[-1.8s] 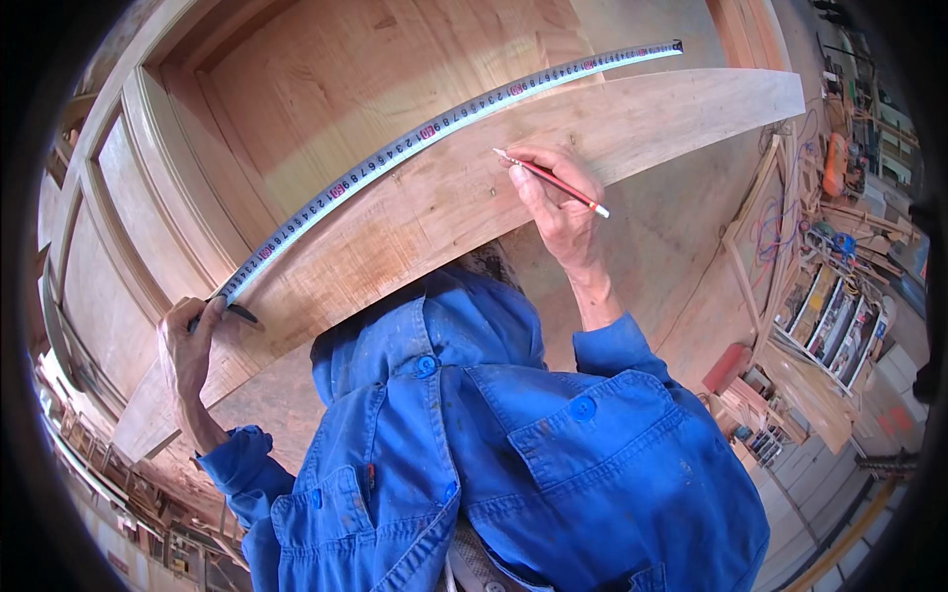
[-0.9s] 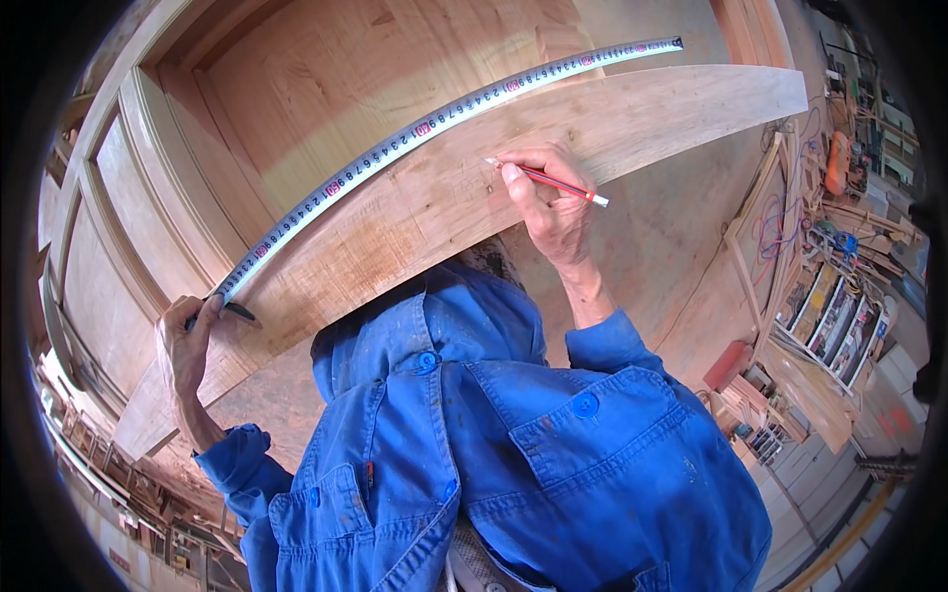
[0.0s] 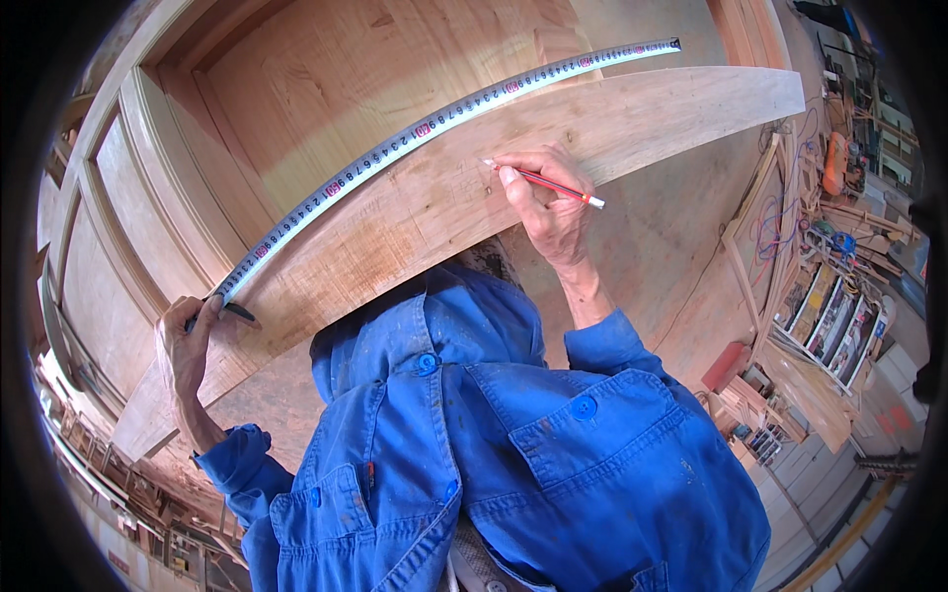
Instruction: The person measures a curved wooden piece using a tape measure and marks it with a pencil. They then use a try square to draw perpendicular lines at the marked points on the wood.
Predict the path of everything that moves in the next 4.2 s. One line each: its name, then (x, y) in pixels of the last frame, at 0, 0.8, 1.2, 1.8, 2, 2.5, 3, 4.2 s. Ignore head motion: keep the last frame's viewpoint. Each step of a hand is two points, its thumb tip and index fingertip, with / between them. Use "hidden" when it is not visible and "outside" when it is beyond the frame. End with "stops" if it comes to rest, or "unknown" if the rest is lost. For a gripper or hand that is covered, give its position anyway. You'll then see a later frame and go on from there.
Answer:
steel tape measure: (422, 130) (420, 130) (419, 130) (419, 130) (419, 130) (418, 130) (418, 127) (483, 136)
red pencil: (545, 182) (537, 182) (537, 184) (540, 185) (539, 183) (542, 181) (541, 181) (668, 133)
left hand: (214, 300)/(211, 317) (214, 299)/(211, 315) (212, 299)/(209, 318) (214, 300)/(211, 317) (214, 300)/(211, 318) (214, 301)/(210, 318) (214, 299)/(210, 315) (248, 287)/(244, 302)
right hand: (507, 172)/(501, 165) (499, 172)/(495, 166) (500, 172)/(495, 168) (501, 173)/(496, 167) (503, 173)/(497, 169) (506, 168)/(501, 162) (504, 170)/(498, 166) (655, 93)/(610, 93)

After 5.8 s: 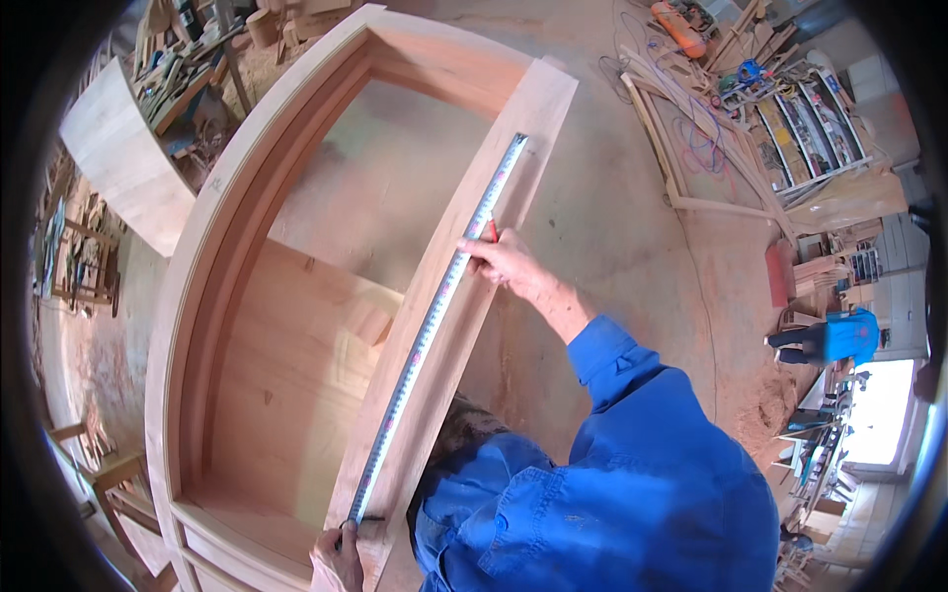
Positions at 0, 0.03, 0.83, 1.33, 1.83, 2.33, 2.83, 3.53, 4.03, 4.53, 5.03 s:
steel tape measure: (428, 329) (427, 328) (433, 435) (405, 491) (416, 482) (414, 460) (425, 445) (442, 402) (441, 424) (444, 409) (446, 412)
red pencil: (492, 232) (489, 233) (537, 227) (555, 186) (547, 207) (544, 193) (572, 157) (582, 131) (596, 113) (580, 114) (581, 113)
left hand: (350, 524)/(349, 538) (348, 524)/(348, 538) (392, 543)/(389, 555) outside outside outside (369, 568)/(369, 576) (379, 532)/(378, 547) (373, 556)/(370, 566) stops
right hand: (458, 247)/(468, 258) (456, 246)/(466, 257) (507, 227)/(513, 238) (523, 182)/(533, 194) (516, 206)/(525, 214) (511, 205)/(522, 211) (540, 165)/(550, 170) (554, 136)/(560, 142) (572, 119)/(574, 124) (560, 120)/(575, 131) (571, 106)/(579, 113)

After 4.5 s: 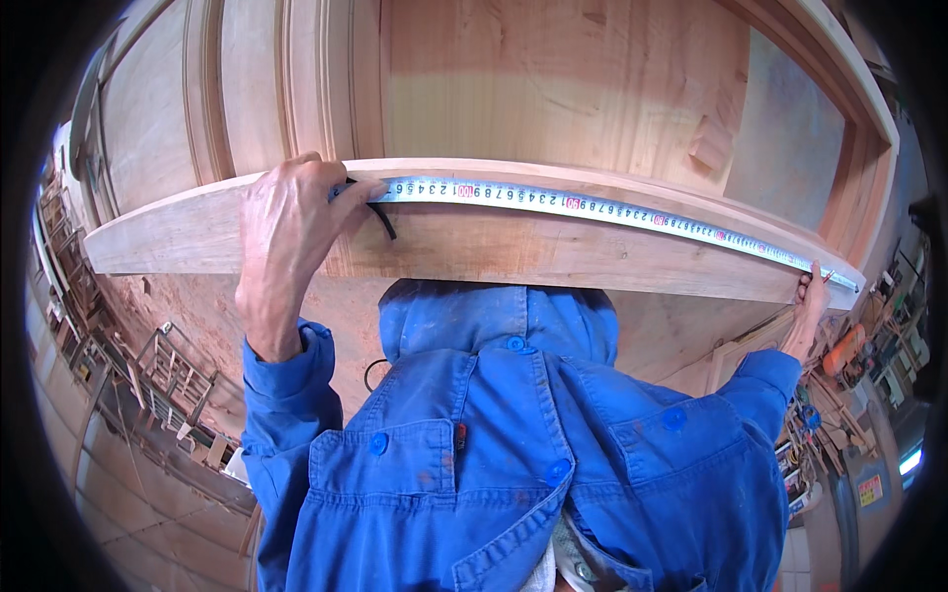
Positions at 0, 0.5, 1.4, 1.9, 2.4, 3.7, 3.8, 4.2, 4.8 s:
steel tape measure: (570, 201) (557, 201) (580, 202) (584, 203) (586, 193) stops
left hand: (369, 189)/(335, 199) (354, 192)/(328, 192) (407, 184)/(359, 197) (414, 182)/(361, 205) (421, 183)/(359, 194) (427, 177)/(367, 190) stops

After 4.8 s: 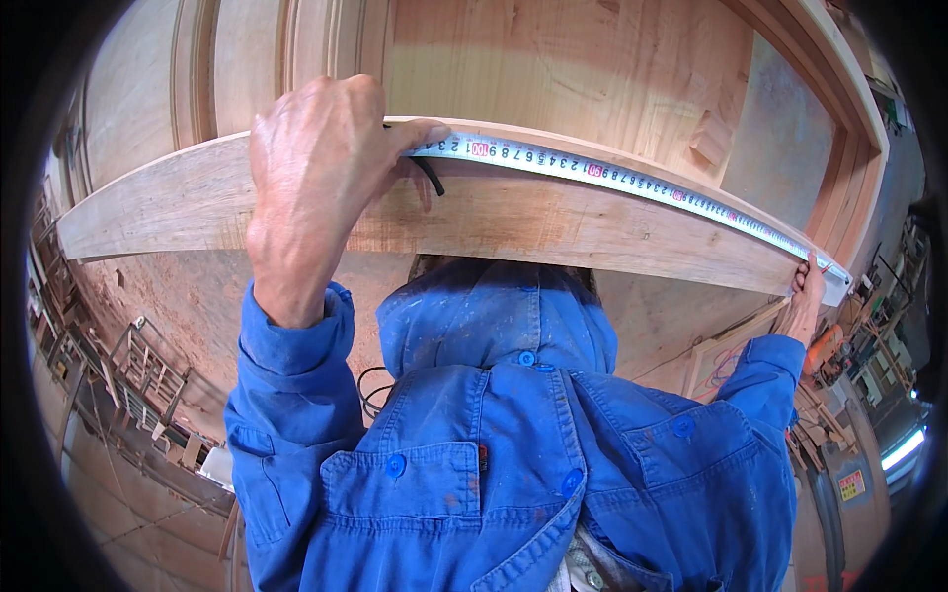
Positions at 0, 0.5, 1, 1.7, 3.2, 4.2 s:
steel tape measure: (594, 170) (594, 170) (594, 170) (592, 166) (594, 162) (647, 182)
red pencil: (821, 271) (820, 272) (821, 270) (820, 268) (817, 263) (824, 313)
left hand: (429, 130)/(360, 141) (430, 136)/(362, 150) (430, 132)/(361, 141) (426, 131)/(356, 149) (431, 127)/(355, 146) (274, 151)/(231, 182)
right hand: (811, 248)/(806, 257) (811, 248)/(805, 257) (811, 248)/(805, 257) (810, 246)/(805, 257) (808, 241)/(801, 251) (838, 310)/(819, 293)

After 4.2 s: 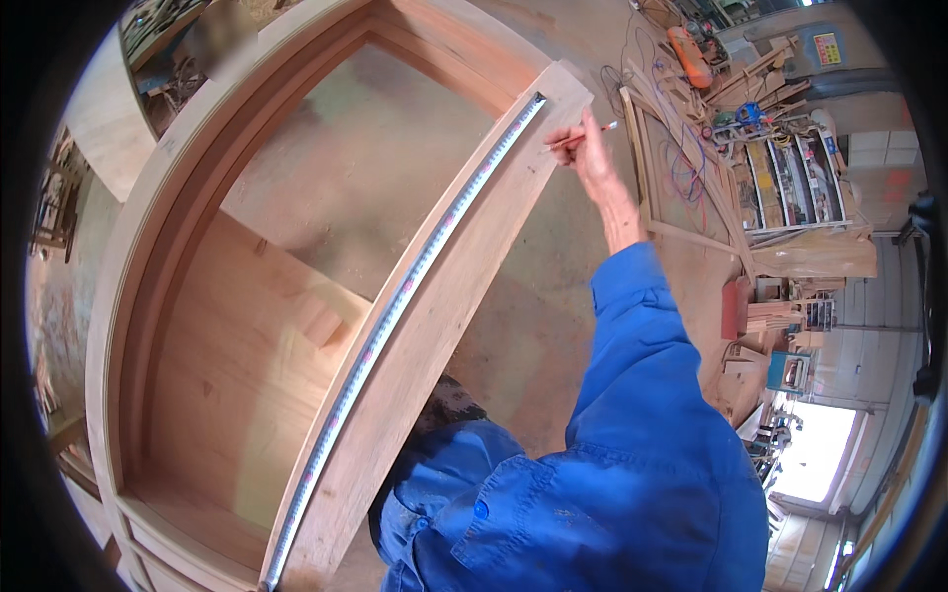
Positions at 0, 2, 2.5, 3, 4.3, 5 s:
steel tape measure: (394, 311) (424, 279) (424, 296) (418, 300) (419, 292) (417, 291)
red pencil: (581, 136) (558, 92) (536, 86) (533, 91) stops
right hand: (581, 109)/(549, 141) (541, 99)/(529, 111) (520, 106)/(516, 115) (521, 113)/(518, 120) stops

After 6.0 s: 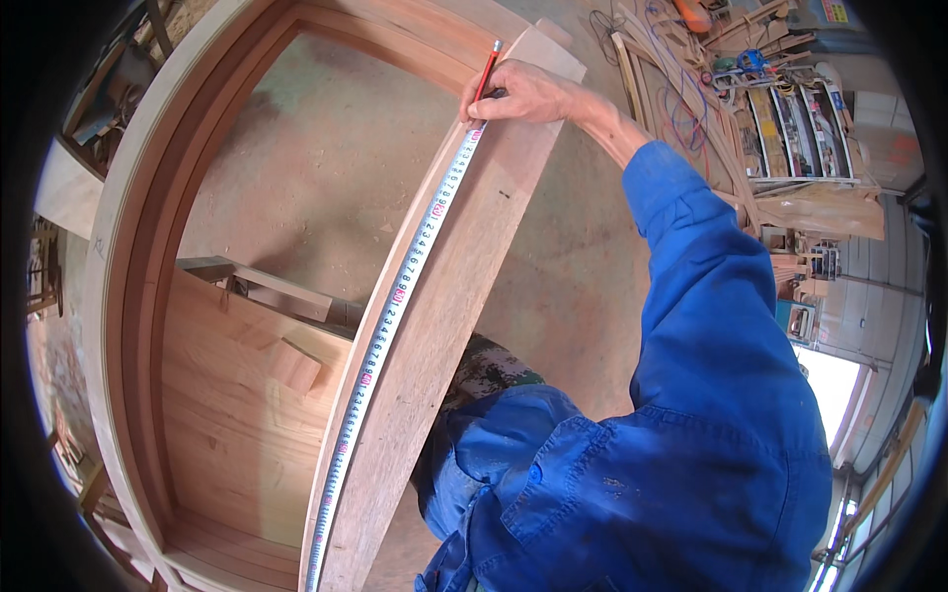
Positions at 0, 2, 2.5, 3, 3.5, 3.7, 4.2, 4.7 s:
steel tape measure: (381, 333) (324, 544) (310, 513) (323, 505) (363, 436) (393, 346) (430, 285) (454, 281)
red pencil: (484, 77) (478, 327) (474, 266) (446, 320) (554, 163) (556, 167) (545, 181) (558, 174)
left hand: outside outside (291, 586)/outside (285, 582)/outside outside outside outside (269, 589)/outside
right hand: (473, 112)/(471, 121) (440, 319)/(418, 285) (446, 250)/(417, 237) (447, 307)/(429, 280) (543, 148)/(553, 122) (528, 154)/(538, 130) (519, 174)/(528, 136) (524, 167)/(537, 135)

